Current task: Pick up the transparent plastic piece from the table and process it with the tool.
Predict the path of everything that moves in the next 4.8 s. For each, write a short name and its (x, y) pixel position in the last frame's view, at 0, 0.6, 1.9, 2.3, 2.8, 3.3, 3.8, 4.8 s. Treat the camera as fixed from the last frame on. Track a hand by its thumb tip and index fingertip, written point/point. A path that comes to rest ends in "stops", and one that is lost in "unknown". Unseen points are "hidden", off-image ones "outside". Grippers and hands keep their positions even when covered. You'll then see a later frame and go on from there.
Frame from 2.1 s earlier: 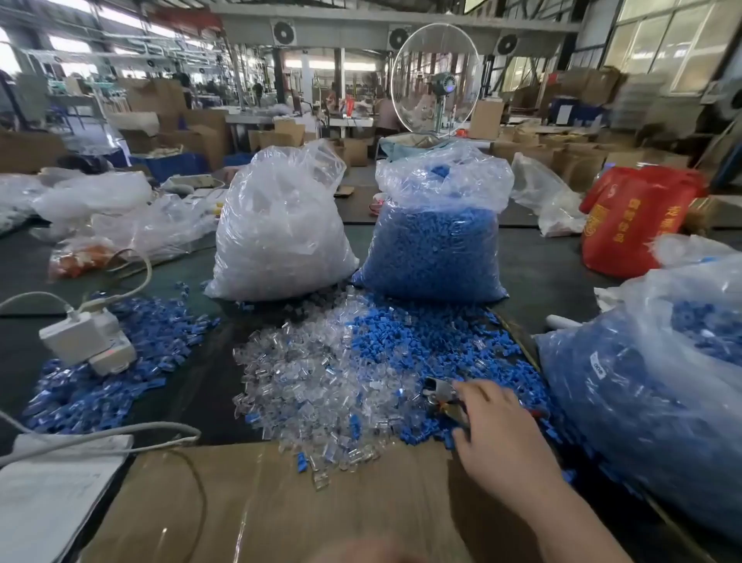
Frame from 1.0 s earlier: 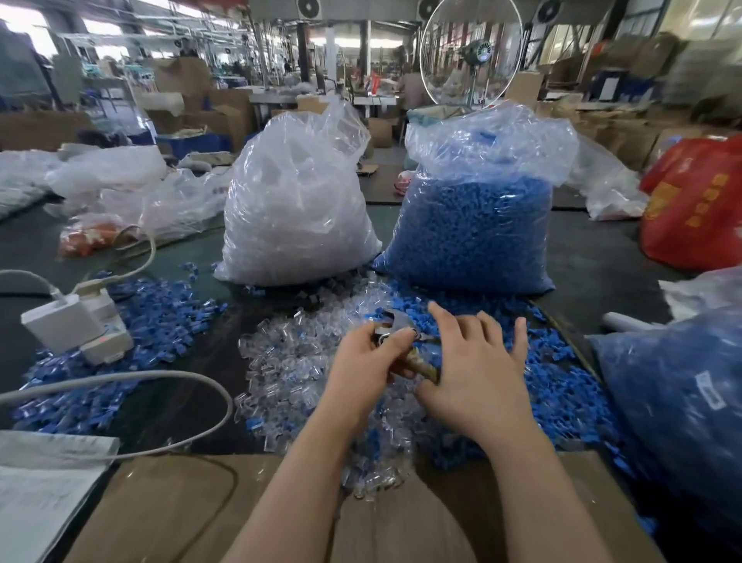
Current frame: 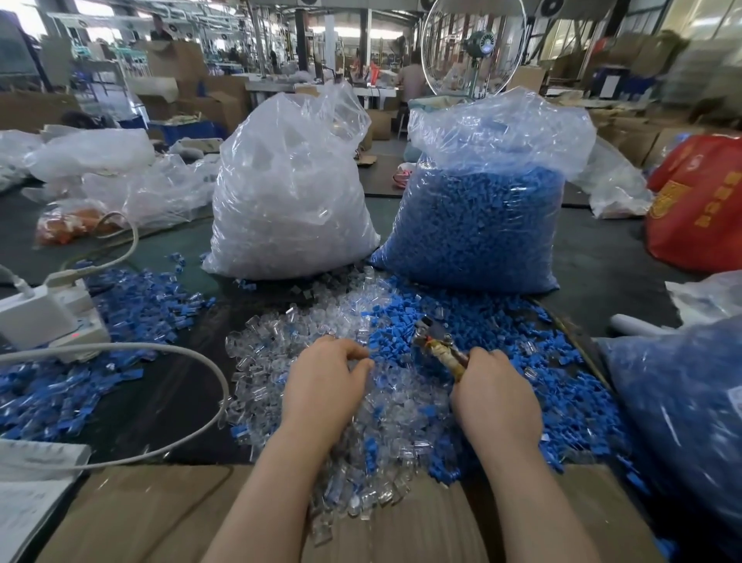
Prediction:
metal pliers with taped handle: (444, 351) (446, 354) (444, 333) (444, 322) (451, 325) (456, 325) (444, 327) (424, 350)
transparent plastic piece: hidden (357, 365) (381, 343) (400, 341) (401, 343) (407, 340) (408, 338) (388, 327)
small blue plastic piece: hidden hidden hidden (413, 337) (411, 341) (413, 338) (415, 335) (394, 332)
left hand: (368, 351)/(370, 350) (375, 359)/(372, 360) (387, 347)/(390, 337) (400, 347)/(399, 336) (403, 346)/(397, 339) (411, 347)/(405, 338) (413, 345)/(408, 338) (386, 330)/(385, 323)
right hand: (473, 374)/(472, 369) (473, 383)/(475, 377) (443, 354)/(447, 358) (415, 343)/(410, 333) (406, 347)/(419, 343) (416, 336)/(423, 339) (417, 340)/(421, 350) (420, 369)/(428, 372)

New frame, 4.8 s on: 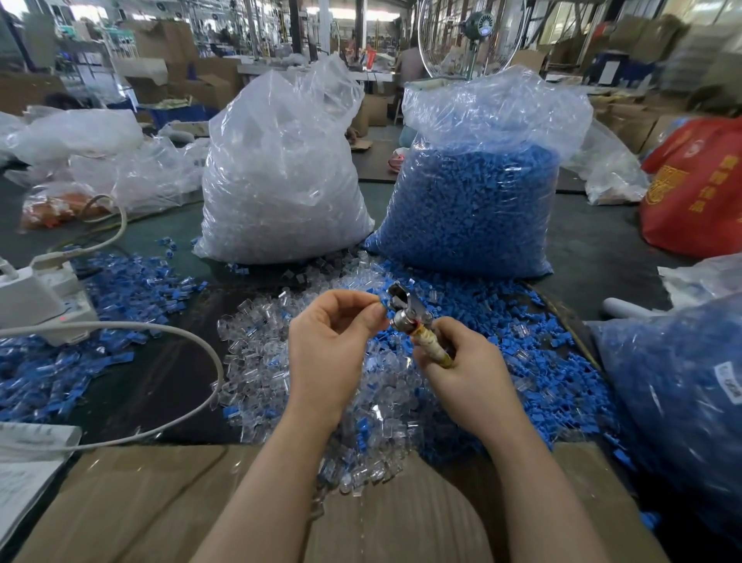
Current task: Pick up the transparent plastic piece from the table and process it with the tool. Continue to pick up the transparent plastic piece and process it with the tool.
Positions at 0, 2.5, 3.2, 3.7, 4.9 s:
metal pliers with taped handle: (420, 330) (451, 338) (447, 352) (448, 342) (446, 313)
transparent plastic piece: hidden hidden hidden (329, 328) (397, 328)
left hand: (381, 310)/(380, 302) (160, 314)/(143, 300) (310, 349)/(296, 340) (331, 334)/(331, 320) (401, 337)/(390, 327)
right hand: (415, 349)/(423, 351) (467, 361)/(474, 363) (460, 371)/(469, 367) (460, 359)/(471, 361) (429, 325)/(445, 336)

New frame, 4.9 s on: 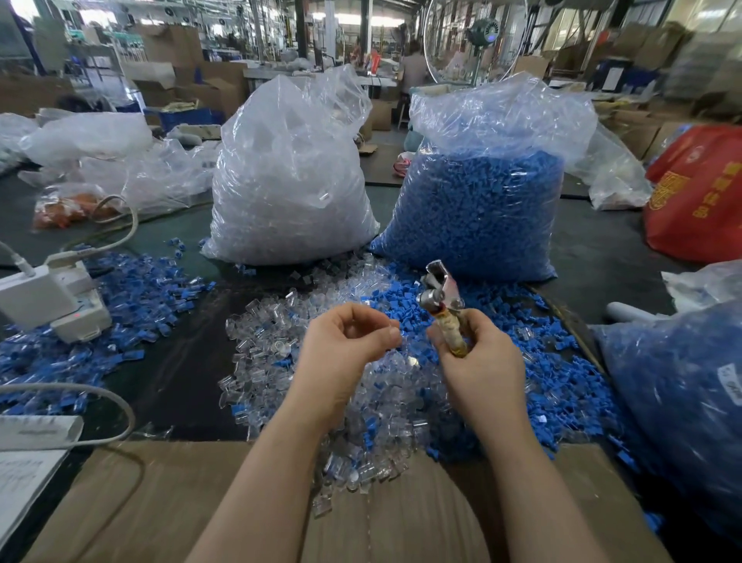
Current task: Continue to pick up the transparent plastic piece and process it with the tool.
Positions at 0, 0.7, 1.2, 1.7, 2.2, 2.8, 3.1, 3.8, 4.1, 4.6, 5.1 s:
metal pliers with taped handle: (445, 315) (476, 344) (485, 338) (479, 343) (474, 338) (480, 346) (475, 347) (469, 309) (459, 307) (448, 311) (440, 309)
transparent plastic piece: (397, 329) (372, 317) (378, 318) (383, 319) (382, 319) (381, 318) (382, 321) (383, 319) (389, 320) (406, 321) (408, 318)
left hand: (400, 338)/(389, 327) (376, 326)/(367, 319) (379, 325)/(370, 320) (383, 326)/(373, 323) (381, 330)/(373, 325) (382, 328)/(373, 322) (383, 329)/(373, 323) (384, 327)/(376, 323) (392, 327)/(384, 323) (406, 325)/(402, 321) (411, 325)/(409, 317)
right hand: (429, 327)/(444, 337) (493, 368)/(500, 367) (498, 368)/(515, 358) (499, 363)/(505, 364) (485, 359)/(497, 360) (496, 372)/(506, 375) (491, 366)/(494, 364) (456, 325)/(460, 324) (425, 321)/(427, 321) (416, 320)/(425, 325) (415, 322)/(419, 329)

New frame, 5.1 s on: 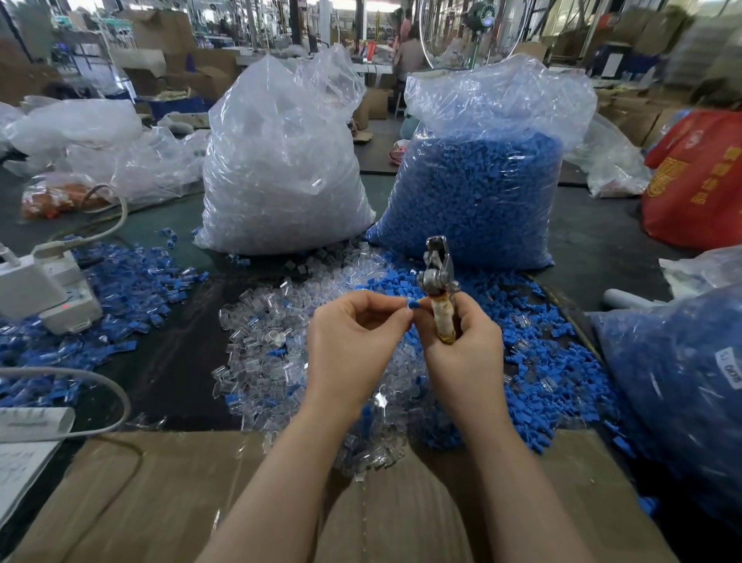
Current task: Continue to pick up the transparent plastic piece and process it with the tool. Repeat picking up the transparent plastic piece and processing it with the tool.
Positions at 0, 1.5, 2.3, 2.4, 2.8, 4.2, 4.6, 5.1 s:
metal pliers with taped handle: (439, 296) (420, 328) (455, 324) (460, 324) (490, 330) (491, 319) (451, 296) (447, 301)
transparent plastic piece: (407, 305) (388, 298) hidden hidden hidden hidden hidden hidden
small blue plastic piece: (414, 303) (392, 298) hidden hidden hidden hidden hidden hidden
transparent plastic piece: hidden hidden hidden hidden hidden (354, 319) (383, 304) (406, 308)
left hand: (410, 313)/(408, 305) (387, 304)/(383, 298) (188, 308)/(191, 303) unknown
right hand: (414, 310)/(418, 317) (426, 359)/(416, 349) (459, 339)/(466, 308) (471, 342)/(477, 317) (501, 356)/(521, 350) (499, 339)/(510, 341) (424, 304)/(427, 311) (420, 300)/(423, 310)

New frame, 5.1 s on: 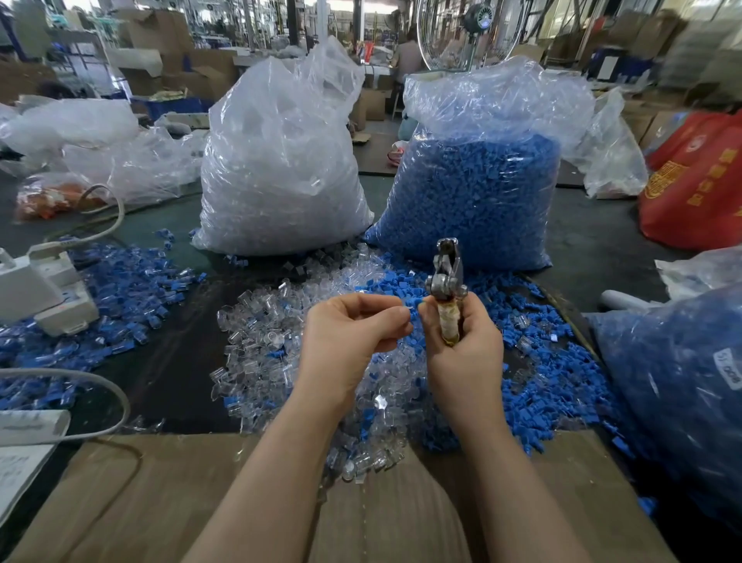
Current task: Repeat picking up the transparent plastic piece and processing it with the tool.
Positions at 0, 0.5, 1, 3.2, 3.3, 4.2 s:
metal pliers with taped handle: (448, 302) (443, 300) (440, 304) (507, 327) (509, 332) (479, 341)
transparent plastic piece: (407, 309) (407, 305) (388, 297) hidden hidden hidden
small blue plastic piece: (420, 305) (413, 302) (392, 295) hidden hidden hidden
left hand: (408, 314)/(402, 307) (411, 312)/(409, 304) (389, 302)/(386, 296) unknown
right hand: (420, 301)/(424, 311) (416, 305)/(418, 313) (417, 313)/(421, 323) (516, 358)/(529, 356) (516, 365)/(537, 358) (487, 362)/(500, 359)

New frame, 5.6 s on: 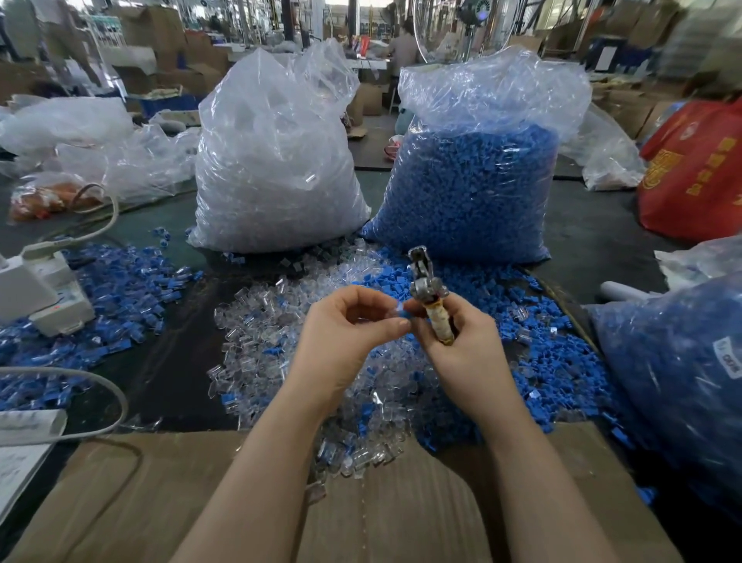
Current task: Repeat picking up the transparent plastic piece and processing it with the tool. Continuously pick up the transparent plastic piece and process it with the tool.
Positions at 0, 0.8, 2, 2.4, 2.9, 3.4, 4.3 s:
metal pliers with taped handle: (434, 304) (433, 304) (453, 294) (449, 297) (457, 294) (454, 294) (433, 317)
transparent plastic piece: (400, 313) (415, 315) (406, 305) (405, 305) (415, 298) (413, 297) (391, 297)
small blue plastic piece: (403, 308) (420, 314) (412, 303) (413, 300) (421, 297) (419, 295) (394, 301)
left hand: (410, 329)/(395, 311) (416, 325)/(402, 318) (414, 317)/(405, 301) (414, 314)/(405, 303) (413, 306)/(414, 296) (413, 305)/(413, 297) (388, 298)/(382, 291)
right hand: (407, 318)/(404, 308) (411, 321)/(411, 312) (415, 300)/(421, 301) (415, 303)/(421, 307) (423, 299)/(428, 303) (420, 301)/(424, 305) (422, 339)/(418, 328)

